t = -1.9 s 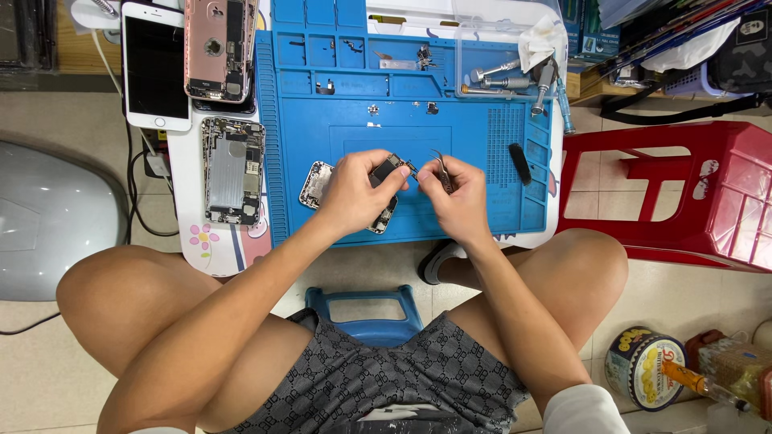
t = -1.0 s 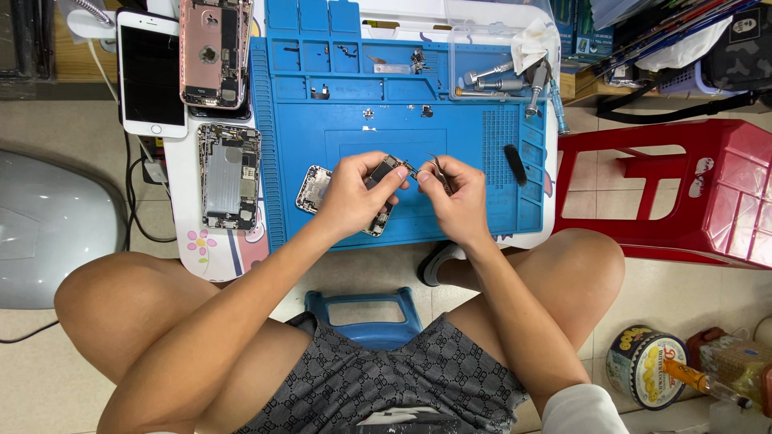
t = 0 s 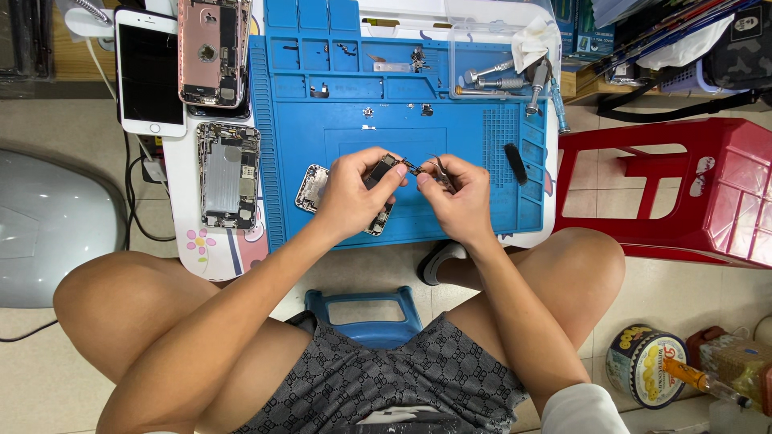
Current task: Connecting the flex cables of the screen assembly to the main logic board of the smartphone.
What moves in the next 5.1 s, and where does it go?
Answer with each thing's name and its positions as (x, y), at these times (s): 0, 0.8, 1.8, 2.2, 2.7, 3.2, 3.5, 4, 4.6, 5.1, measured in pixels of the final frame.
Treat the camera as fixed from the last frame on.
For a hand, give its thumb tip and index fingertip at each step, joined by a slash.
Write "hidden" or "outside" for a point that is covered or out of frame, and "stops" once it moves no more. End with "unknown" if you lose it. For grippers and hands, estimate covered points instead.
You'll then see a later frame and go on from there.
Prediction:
phone logic board: (380, 171) (378, 178) (378, 177) (378, 180) (378, 180) (378, 181) (378, 182) (377, 192) (386, 251) (368, 206)
curved metal tweezers: (443, 175) (441, 177) (442, 178) (441, 178) (442, 179) (440, 179) (442, 181) (437, 189) (444, 252) (445, 303)
left hand: (400, 169)/(406, 167) (404, 176)/(409, 172) (404, 173)/(409, 174) (405, 176)/(411, 178) (407, 176)/(414, 175) (407, 177)/(414, 177) (407, 176)/(413, 177) (402, 192)/(405, 190) (415, 246)/(417, 244) (399, 194)/(401, 189)
right hand: (422, 176)/(421, 175) (417, 177)/(416, 181) (418, 174)/(415, 181) (417, 176)/(416, 183) (418, 177)/(416, 185) (417, 177)/(416, 187) (418, 178)/(416, 186) (416, 187)/(415, 195) (426, 245)/(421, 254) (417, 324)/(433, 324)

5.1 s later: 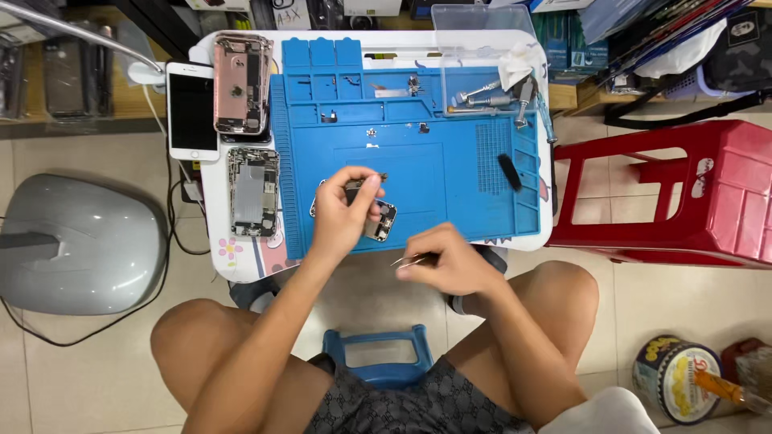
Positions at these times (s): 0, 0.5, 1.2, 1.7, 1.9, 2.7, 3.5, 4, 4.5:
phone logic board: (355, 189) (372, 189) (385, 204) (370, 130) (375, 127) (359, 126) (370, 129) (359, 125) (360, 124)
curved metal tweezers: (415, 259) (480, 214) (448, 201) (425, 119) (426, 119) (414, 116) (425, 121) (439, 105) (457, 152)
left hand: (375, 178)/(378, 178) (396, 180)/(400, 183) (410, 196)/(414, 198) (393, 124)/(398, 122) (394, 123)/(400, 121) (379, 116)/(386, 113) (387, 123)/(392, 121) (374, 120)/(378, 118) (370, 121)/(372, 118)
right hand: (393, 274)/(408, 278) (462, 208)/(451, 229) (415, 194)/(412, 201) (406, 115)/(401, 129) (411, 115)/(404, 127) (391, 116)/(384, 122) (401, 117)/(399, 128) (445, 107)/(431, 114) (466, 154)/(465, 154)

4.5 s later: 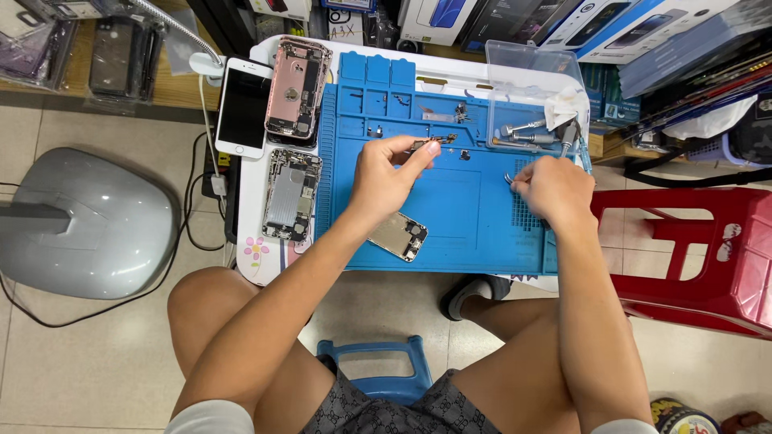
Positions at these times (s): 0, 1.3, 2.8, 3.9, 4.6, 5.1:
phone logic board: (421, 145) (482, 245) (473, 253) (466, 242) stops
curved metal tweezers: (511, 182) (514, 207) (514, 207) (514, 207) (525, 192) (494, 177)
empty silver phone housing: (391, 233) (380, 227) (401, 264) (417, 235) stops
left hand: (435, 146)/(435, 141) (420, 256)/(417, 242) (416, 314)/(409, 299) (402, 244)/(392, 206) (401, 249)/(404, 202) (403, 249)/(402, 208)
right hand: (521, 187)/(520, 185) (501, 221)/(491, 218) (469, 224)/(468, 216) (437, 232)/(443, 258) (523, 193)/(527, 191) (494, 179)/(500, 175)

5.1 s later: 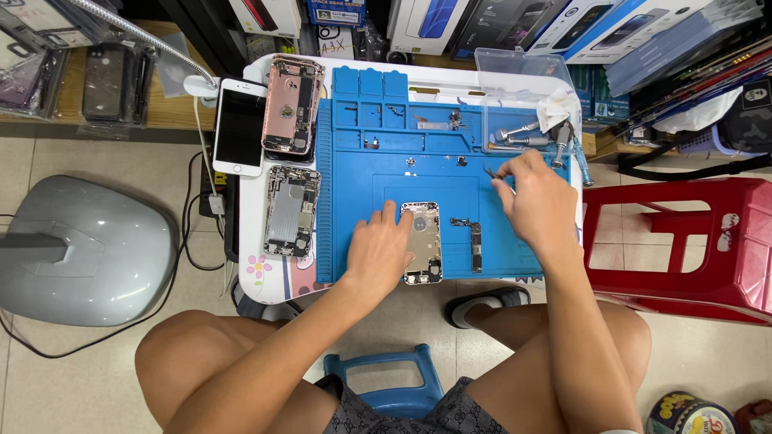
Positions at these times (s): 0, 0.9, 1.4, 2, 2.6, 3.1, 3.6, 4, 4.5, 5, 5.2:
curved metal tweezers: (498, 181) (361, 141) (366, 135) (419, 140) (454, 203) (460, 200) (435, 202) (440, 200) (449, 198) (433, 213) (433, 211)
left hand: (408, 257)/(406, 216) (415, 268)/(404, 224) (411, 259)/(403, 224) (417, 263)/(402, 221) (426, 262)/(411, 223) stops
right hand: (495, 182)/(501, 177) (390, 135)/(385, 140) (390, 142)/(383, 140) (425, 147)/(426, 148) (449, 210)/(450, 209) (445, 209)/(447, 212) (432, 210)/(430, 213) (435, 209)/(435, 211) (445, 202)/(441, 203) (434, 217)/(434, 209) (432, 215)/(436, 208)

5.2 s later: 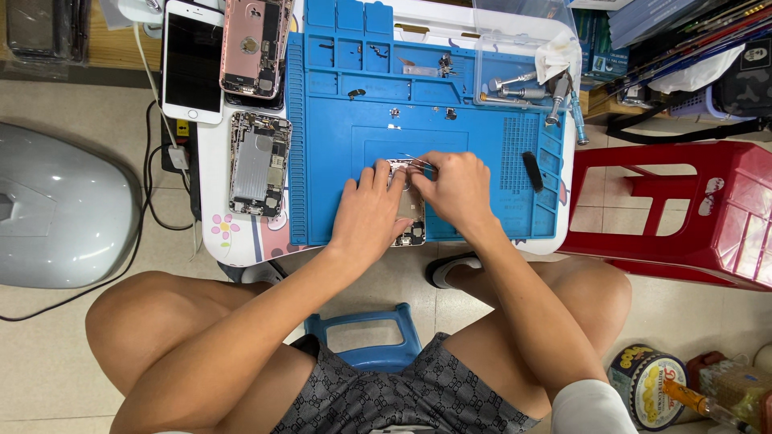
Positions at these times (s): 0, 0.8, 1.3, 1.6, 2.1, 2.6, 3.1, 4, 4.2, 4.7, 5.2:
curved metal tweezers: (416, 164) (426, 157) (430, 159) (437, 158) (427, 174) (424, 172) (430, 169) (469, 152) (464, 152) (453, 166) (454, 161)
right hand: (415, 171)/(420, 163) (417, 167)/(417, 167) (420, 167)/(419, 167) (431, 164)/(426, 166) (423, 177)/(418, 170) (419, 180)/(416, 167) (424, 175)/(421, 160) (468, 157)/(463, 144) (463, 154)/(457, 142) (452, 169)/(444, 160) (448, 158)/(441, 157)

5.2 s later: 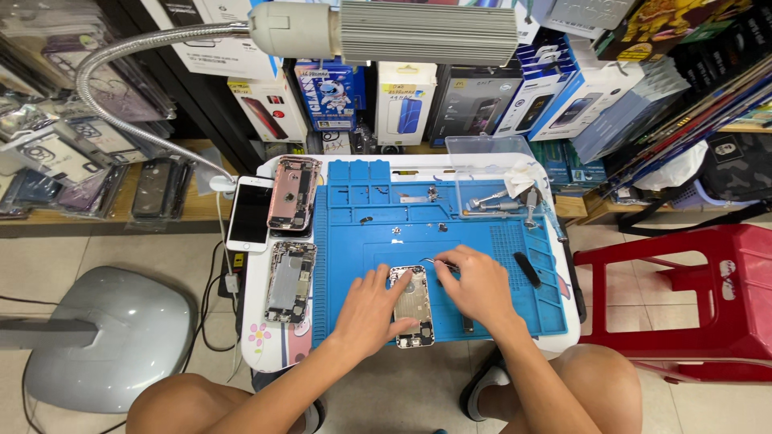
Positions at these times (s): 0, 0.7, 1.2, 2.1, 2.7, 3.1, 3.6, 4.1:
curved metal tweezers: (444, 264) (446, 267) (443, 271) (444, 285) (442, 284) stops
right hand: (437, 262)/(434, 262) (440, 266)/(440, 267) (435, 266)/(431, 266) (434, 278)/(430, 276) stops

